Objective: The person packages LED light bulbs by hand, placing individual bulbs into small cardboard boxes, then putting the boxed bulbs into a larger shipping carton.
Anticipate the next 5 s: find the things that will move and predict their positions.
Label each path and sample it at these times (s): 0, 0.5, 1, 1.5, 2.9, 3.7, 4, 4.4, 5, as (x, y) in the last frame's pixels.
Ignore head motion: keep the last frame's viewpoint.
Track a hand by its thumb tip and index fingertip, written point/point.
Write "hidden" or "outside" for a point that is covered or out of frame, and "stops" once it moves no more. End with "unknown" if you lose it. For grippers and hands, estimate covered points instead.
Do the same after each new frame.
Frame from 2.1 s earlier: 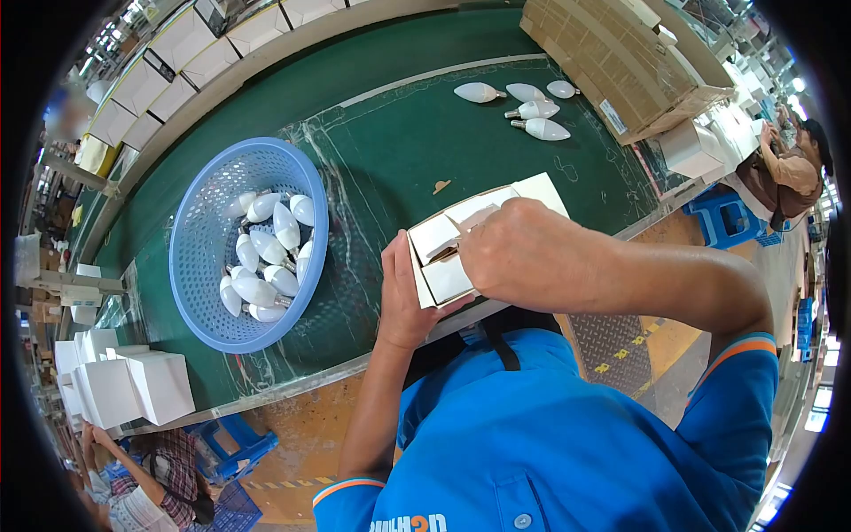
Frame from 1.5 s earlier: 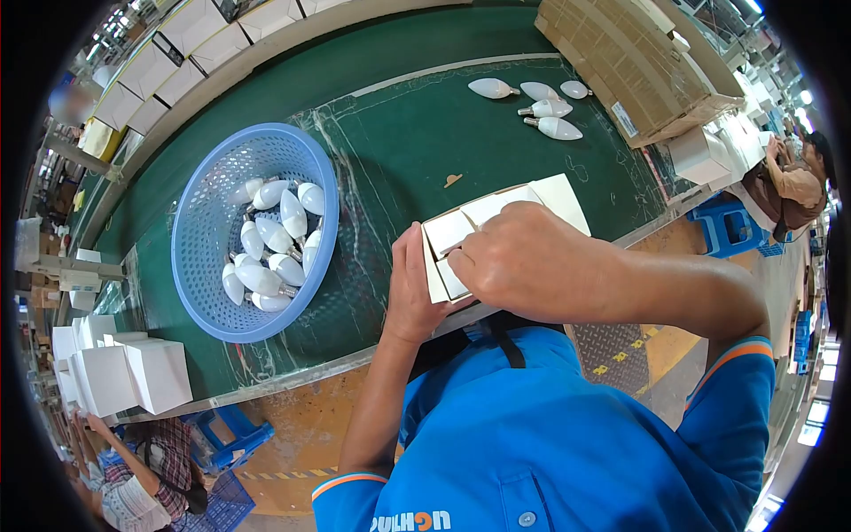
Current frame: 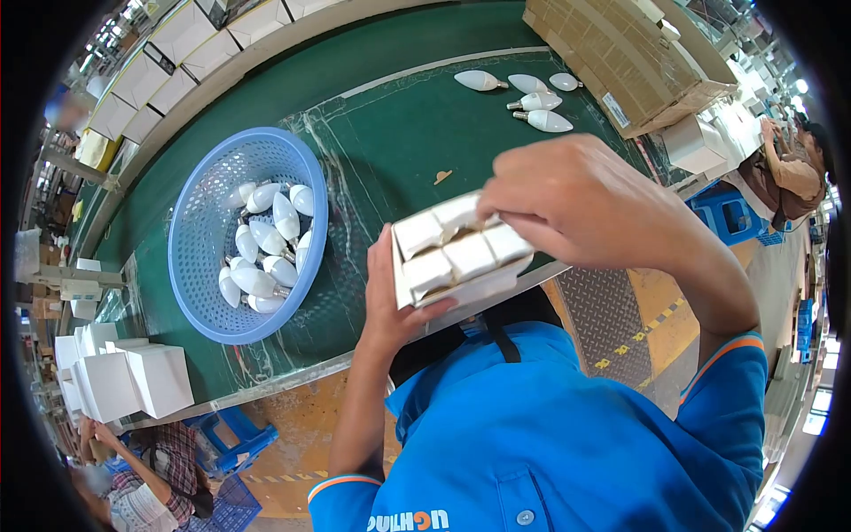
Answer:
white cardboard box with six inner bulb boxes: (463, 251) (462, 268) (463, 267) (469, 262) (464, 266) stops
left hand: (455, 301)/(389, 225) (435, 353)/(353, 267) (456, 293)/(471, 265) (453, 285)/(470, 247) (480, 302)/(467, 238) (466, 308)/(468, 256) (468, 306)/(462, 262) (458, 302)/(465, 257) (460, 286)/(487, 251)
right hand: (516, 226)/(502, 213) (541, 278)/(544, 274) (531, 248)/(512, 228) (528, 274)/(528, 263) (507, 245)/(495, 234) (522, 273)/(499, 248) (519, 280)/(505, 260) (528, 318)/(527, 309) (514, 332)/(507, 316)

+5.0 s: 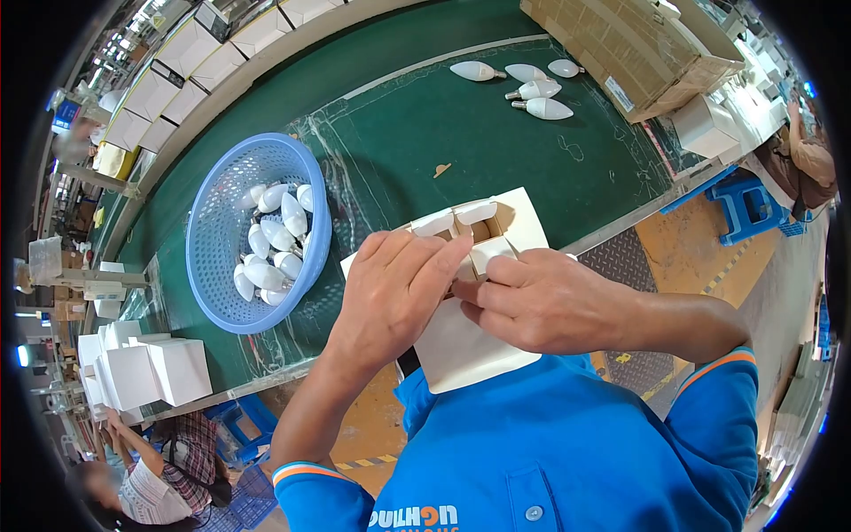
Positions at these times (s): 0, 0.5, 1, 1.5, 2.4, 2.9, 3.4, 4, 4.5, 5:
left hand: (443, 275)/(465, 239) (460, 340)/(479, 313) (450, 312)/(466, 298) (445, 310)/(447, 288) (456, 318)/(458, 282) (388, 327)/(398, 305) (394, 307)/(404, 280) (401, 311)/(391, 268) (390, 280)/(383, 265) (381, 310)/(400, 290)
right hand: (498, 320)/(491, 304) (519, 310)/(504, 288) (521, 286)/(500, 265) (531, 272)/(538, 263) (517, 279)/(517, 271) (433, 293)/(425, 285) (442, 270)/(439, 263) (431, 276)/(416, 250) (426, 260)/(399, 242) (438, 324)/(438, 311)

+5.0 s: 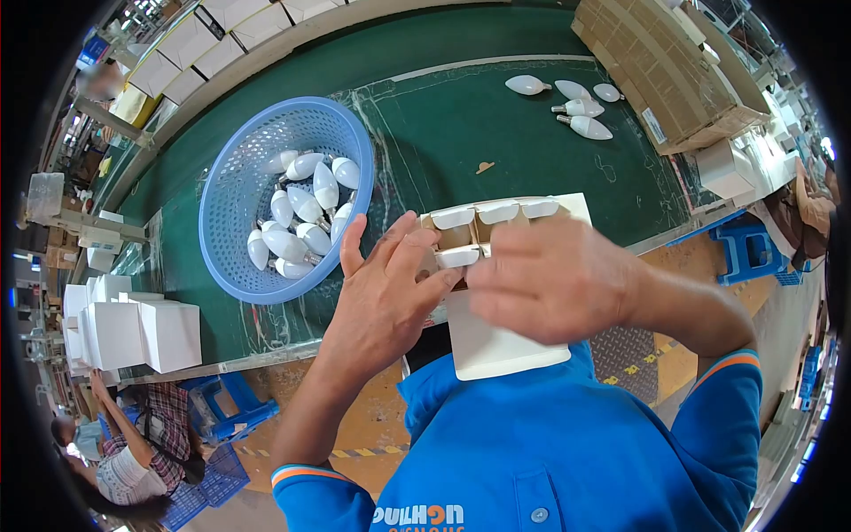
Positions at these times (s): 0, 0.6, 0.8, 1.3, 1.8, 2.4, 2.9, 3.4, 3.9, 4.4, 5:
white cardboard box with six inner bulb boxes: (500, 249) (503, 249) (504, 246) (499, 239) (497, 237) (500, 236) (500, 235) (501, 232) (494, 237) stops
left hand: (422, 296)/(448, 276) (416, 284)/(453, 275) (419, 285)/(456, 279) (421, 294)/(443, 270) (438, 293)/(441, 276) (445, 287)/(440, 272) (443, 289)/(440, 278) (427, 296)/(428, 264) (463, 310)/(421, 249) (484, 290)/(455, 236) (468, 294)/(434, 248)
right hand: (502, 312)/(506, 299) (516, 302)/(505, 292) (513, 298)/(510, 286) (487, 267)/(487, 254) (497, 253)/(491, 247) (517, 243)/(489, 237) (537, 223)/(521, 217) (595, 236)/(582, 187) (577, 218)/(560, 202) (523, 232)/(502, 175) (585, 261)/(554, 222)

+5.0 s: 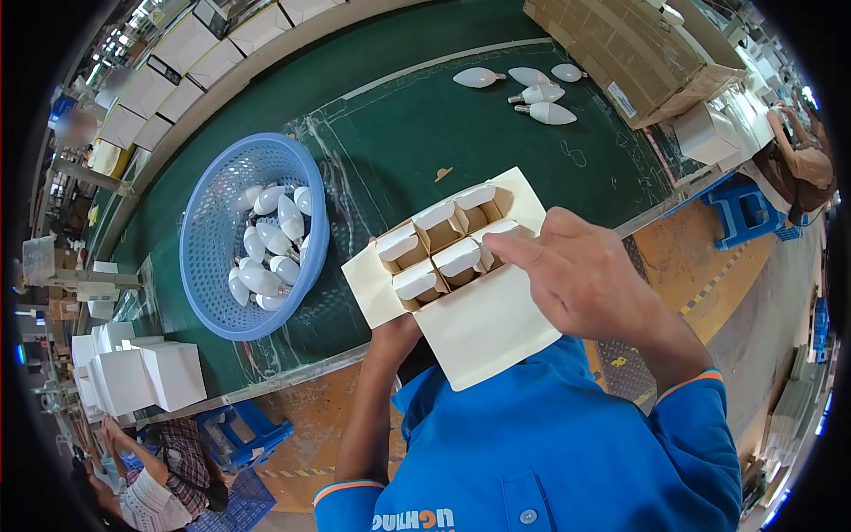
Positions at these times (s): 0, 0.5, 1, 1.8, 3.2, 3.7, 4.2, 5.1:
white cardboard box with six inner bulb boxes: (449, 247) (447, 244) (423, 197) (418, 133) (180, 164) (164, 169) (167, 170) (168, 186)
left hand: (441, 306)/(404, 263) (439, 300)/(420, 268) (411, 278)/(430, 264) (315, 349)/(333, 336) (180, 208)/(199, 196) (167, 214)/(182, 188) (171, 212)/(182, 191) (185, 229)/(194, 205)
right hand: (542, 267)/(496, 233) (526, 276)/(490, 250) (519, 289)/(511, 220) (482, 199)/(471, 146) (216, 129)/(144, 100) (177, 131)/(107, 131) (178, 137)/(112, 128) (174, 176)/(126, 134)

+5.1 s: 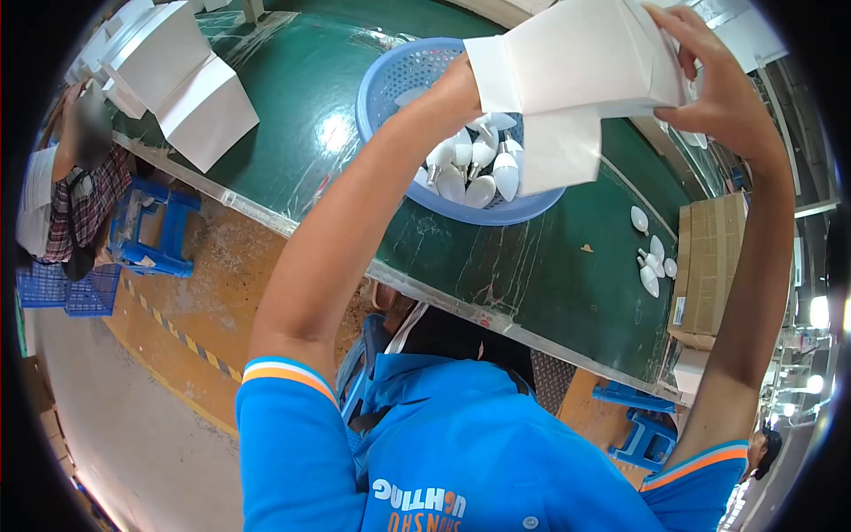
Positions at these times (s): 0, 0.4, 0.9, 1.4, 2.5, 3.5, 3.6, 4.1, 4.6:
white cardboard box with six inner bulb boxes: (588, 64) (585, 68) (660, 169) (665, 198) (644, 203) (658, 178) (658, 153) (601, 81) (589, 82)
left hand: (520, 75)/(531, 74) (525, 90)/(532, 84) (660, 122)/(645, 133) (650, 212)/(659, 169) (585, 209)/(610, 189) (579, 164)/(587, 154) (572, 140)/(577, 132) (516, 91)/(523, 73) (519, 101)/(529, 75)
right hand: (646, 105)/(637, 21) (657, 112)/(647, 29) (662, 220)/(662, 180) (648, 255)/(640, 217) (647, 255)/(642, 201) unknown

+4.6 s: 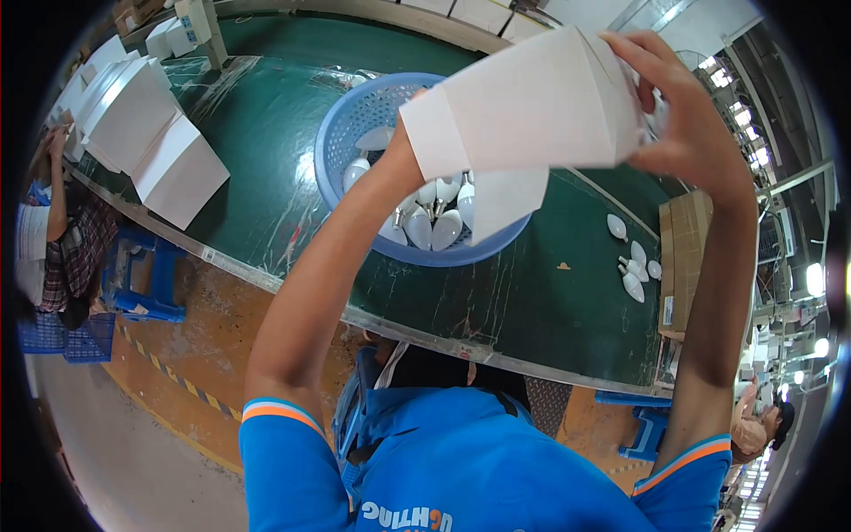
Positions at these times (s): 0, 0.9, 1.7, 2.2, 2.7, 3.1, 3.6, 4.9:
white cardboard box with six inner bulb boxes: (539, 106) (600, 168) (632, 258) (623, 250) (655, 181) (618, 148) (590, 137) (637, 276)
left hand: (472, 134)/(480, 105) (537, 137)/(547, 121) (651, 250)/(668, 247) (626, 253)/(616, 207) (595, 185)/(590, 171) (539, 153)/(545, 130) (514, 141)/(513, 124) (619, 308)/(631, 274)
right hand: (626, 148)/(595, 38) (612, 234)/(610, 190) (611, 311)/(613, 259) (614, 301)/(612, 244) (667, 240)/(680, 160) (663, 209)/(670, 114) (650, 194)/(646, 96) (623, 330)/(630, 263)

